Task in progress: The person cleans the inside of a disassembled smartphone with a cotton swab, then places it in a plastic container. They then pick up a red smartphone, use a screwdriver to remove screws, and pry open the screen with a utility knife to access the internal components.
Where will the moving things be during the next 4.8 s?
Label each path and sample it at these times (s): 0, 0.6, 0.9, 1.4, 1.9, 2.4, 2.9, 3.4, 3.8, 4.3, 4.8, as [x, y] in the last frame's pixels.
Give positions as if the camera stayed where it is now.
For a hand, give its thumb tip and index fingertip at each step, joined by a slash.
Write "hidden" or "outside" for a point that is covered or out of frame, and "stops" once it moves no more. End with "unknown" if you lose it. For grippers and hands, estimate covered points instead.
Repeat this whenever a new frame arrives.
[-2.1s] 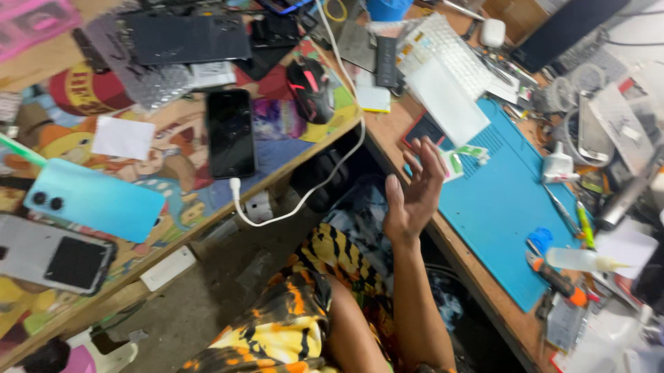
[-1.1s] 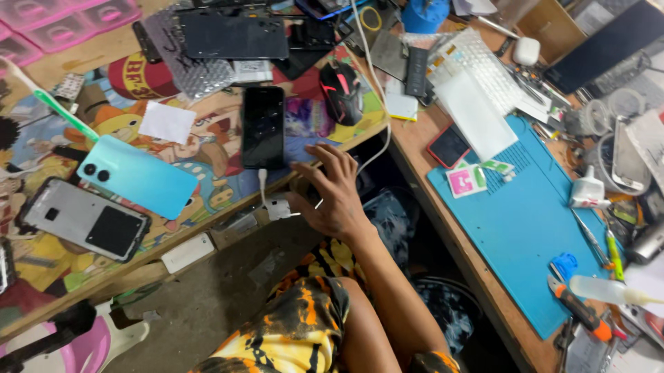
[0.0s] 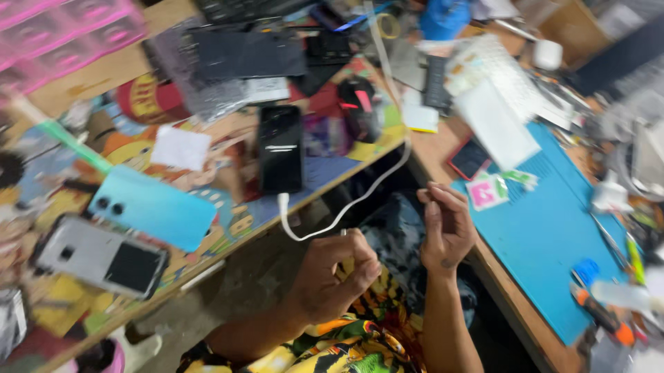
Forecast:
black and red computer mouse: [359, 108] [359, 108] [359, 108] [359, 108] [374, 93] [373, 95] [372, 88] [370, 87] [368, 86] [370, 88] [359, 97]
left hand: [375, 265]/[369, 268] [481, 195]/[485, 187] [467, 187]/[471, 182] [408, 201]/[411, 193] [413, 223]/[420, 214] [417, 222]/[422, 214] [416, 225]/[422, 218] [399, 207]/[405, 199] [389, 195]/[395, 187] [393, 190]/[399, 181] [435, 147]/[465, 100]
right hand: [433, 203]/[434, 189] [526, 256]/[538, 249] [512, 215]/[529, 205] [394, 139]/[416, 110] [362, 112]/[375, 72] [365, 115]/[378, 79] [364, 107]/[376, 73] [364, 106]/[377, 72] [364, 106]/[376, 73] [369, 103]/[390, 69] [435, 176]/[395, 155]

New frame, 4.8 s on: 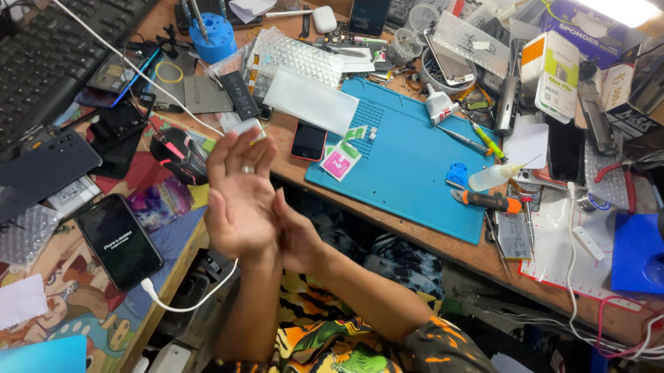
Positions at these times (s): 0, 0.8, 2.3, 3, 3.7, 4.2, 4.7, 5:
red smartphone: [308, 140] [308, 140] [326, 141] [308, 128] [322, 132] [305, 145] stops
white foam sleeve: [311, 100] [311, 100] [318, 102] [351, 72] stops
pink and green wipe packets: [341, 159] [341, 159] [341, 159] [341, 159] [359, 163] [364, 155] [223, 156] [43, 281]
left hand: [216, 195]/[232, 135] [329, 263]/[331, 212] [335, 152]/[304, 124] [317, 141]/[291, 122] [335, 151]/[320, 140] [353, 168]/[344, 156] [214, 179]/[198, 171] [58, 287]/outside
right hand: [282, 193]/[240, 196] [334, 196]/[318, 166] [330, 132]/[339, 99] [385, 121]/[388, 108] [368, 173]/[364, 164] [388, 149]/[377, 142] [302, 147]/[300, 145] [172, 199]/[161, 196]

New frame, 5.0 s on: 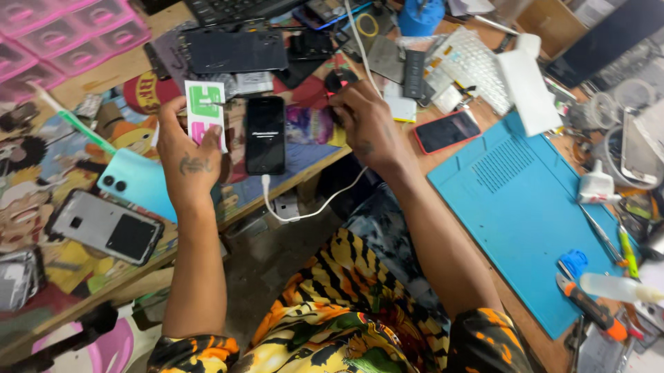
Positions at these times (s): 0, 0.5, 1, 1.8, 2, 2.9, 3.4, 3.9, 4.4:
red smartphone: [447, 132] [447, 132] [447, 132] [447, 132] [447, 132] [447, 132] [447, 132] [455, 128] [472, 129]
pink and green wipe packets: [206, 115] [191, 133] [205, 144] stops
left hand: [222, 125]/[190, 99] [192, 117]/[158, 101] [374, 198]/[368, 124] [415, 220]/[417, 173] [400, 223]/[396, 185] [365, 166]/[372, 152] [364, 110]/[353, 91] [452, 145]/[445, 116] [470, 147]/[464, 122]
right hand: [339, 110]/[335, 102] [315, 117]/[293, 96] [402, 160]/[355, 143] [376, 203]/[352, 193] [365, 199]/[341, 184] [388, 239]/[383, 214] [509, 260]/[500, 254] [515, 280]/[510, 274] [527, 290]/[527, 283]

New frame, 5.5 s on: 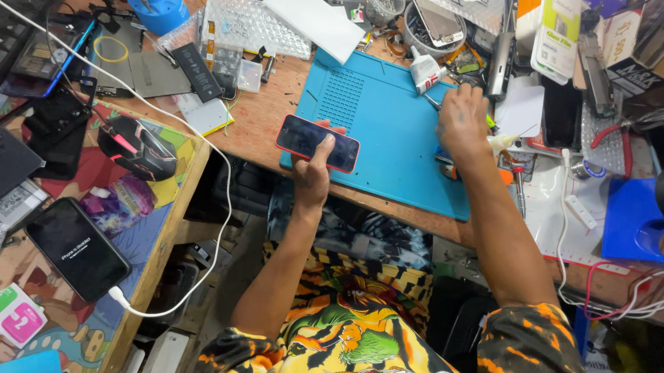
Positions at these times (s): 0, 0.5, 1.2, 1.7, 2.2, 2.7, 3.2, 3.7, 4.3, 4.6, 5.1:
red smartphone: [319, 144] [259, 181] [219, 216] [229, 222] [211, 210] [227, 208] [256, 200] [306, 145] [309, 137] stops
silver precision screwdriver: [436, 105] [421, 173] [369, 226] [447, 211] [497, 217] [444, 200] [395, 241] [382, 184] [375, 169] stops
left hand: [326, 139]/[327, 126] [261, 171]/[275, 161] [223, 207]/[238, 190] [228, 209]/[248, 193] [204, 200]/[226, 185] [219, 200]/[241, 186] [248, 187]/[262, 167] [293, 132]/[307, 116] [293, 120]/[314, 107] stops
right hand: [447, 123]/[451, 108] [405, 160]/[405, 143] [369, 210]/[362, 181] [438, 198]/[426, 174] [479, 195]/[472, 183] [426, 183]/[422, 165] [365, 224]/[356, 203] [387, 192]/[383, 170] [376, 178]/[382, 170] stops

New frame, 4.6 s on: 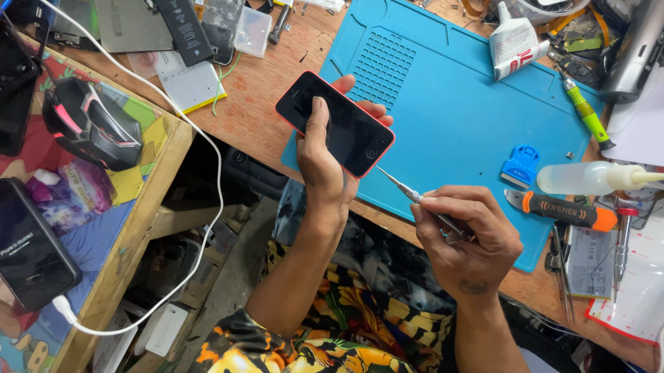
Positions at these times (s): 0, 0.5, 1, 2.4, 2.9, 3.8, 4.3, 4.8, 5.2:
red smartphone: [335, 123] [335, 124] [335, 123] [336, 126] [335, 123] [336, 130] [334, 134] [292, 140] [271, 148]
silver precision screwdriver: [418, 198] [420, 198] [421, 195] [428, 203] [422, 197] [424, 175] [424, 178] [434, 146] [353, 85]
left hand: [313, 98]/[349, 79] [314, 98]/[349, 78] [314, 100]/[348, 77] [315, 102]/[347, 80] [314, 98]/[348, 77] [318, 111]/[345, 82] [314, 116]/[343, 86] [266, 124]/[295, 90] [245, 133]/[269, 100]
right hand: [416, 206]/[429, 200] [417, 206]/[430, 200] [428, 199]/[435, 195] [417, 209]/[429, 188] [422, 205]/[430, 180] [392, 175]/[392, 172] [390, 175]/[394, 183] [400, 144]/[407, 147] [347, 94]/[350, 87]

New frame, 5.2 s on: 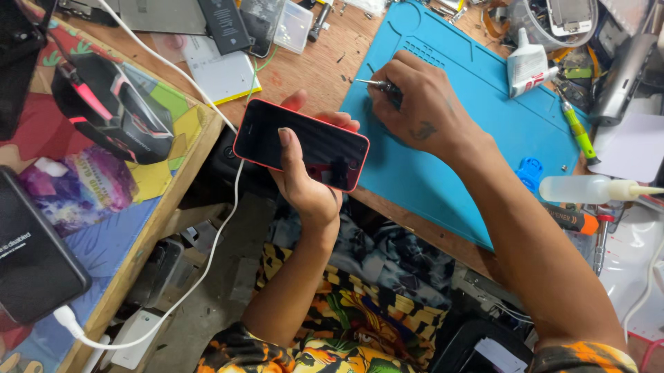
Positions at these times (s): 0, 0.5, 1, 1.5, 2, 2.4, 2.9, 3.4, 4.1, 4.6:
red smartphone: [301, 145] [290, 138] [333, 149] [337, 152] [336, 151] [338, 151] [338, 146] [337, 145] [337, 144] [291, 139]
silver precision screwdriver: [382, 86] [406, 79] [448, 205] [445, 205] [441, 204] [441, 205] [448, 206] [440, 201] [443, 204] [423, 153]
left hand: [280, 128]/[299, 94] [273, 120]/[287, 89] [326, 132]/[346, 101] [330, 134]/[348, 103] [339, 140]/[346, 98] [343, 139]/[349, 97] [344, 135]/[349, 96] [342, 133]/[348, 95] [339, 134]/[348, 95] [300, 131]/[302, 90]
right hand: [374, 94]/[377, 87] [400, 99]/[398, 72] [446, 208]/[464, 194] [438, 211]/[457, 194] [447, 208]/[449, 196] [443, 211]/[442, 191] [438, 213]/[444, 190] [435, 209]/[439, 183] [435, 217]/[443, 204] [417, 160]/[419, 141]

